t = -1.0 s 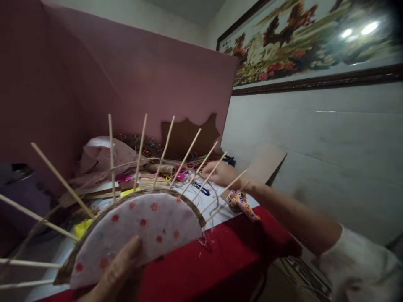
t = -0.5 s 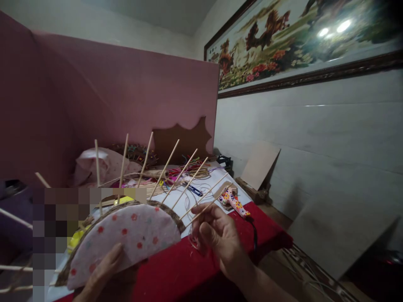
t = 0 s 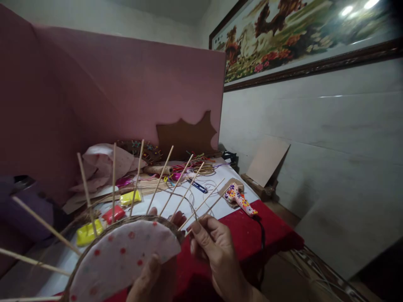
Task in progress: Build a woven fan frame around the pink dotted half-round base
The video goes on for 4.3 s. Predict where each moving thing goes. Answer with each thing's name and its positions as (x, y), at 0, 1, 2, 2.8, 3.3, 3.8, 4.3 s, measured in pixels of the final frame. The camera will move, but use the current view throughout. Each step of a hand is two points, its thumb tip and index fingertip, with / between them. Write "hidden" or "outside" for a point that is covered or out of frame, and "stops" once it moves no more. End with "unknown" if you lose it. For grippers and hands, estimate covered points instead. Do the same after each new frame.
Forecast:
pink dotted half-round fan frame with sticks: (123, 256) (136, 239) (145, 228) (148, 221) (175, 212) (172, 211) (181, 170)
thin jute twine: (194, 216) (200, 222) (202, 219) (200, 218) (217, 209) (216, 207) (197, 200)
left hand: (159, 246)/(155, 227) (171, 231)/(168, 211) (176, 224)/(177, 208) (176, 219)/(177, 202) (192, 214)/(209, 218) (202, 219)/(213, 202) (180, 189)/(189, 167)
right hand: (194, 223)/(194, 236) (201, 231)/(202, 247) (203, 223)/(200, 231) (204, 219)/(200, 226) (221, 210)/(222, 221) (218, 206)/(221, 216) (204, 201)/(202, 195)

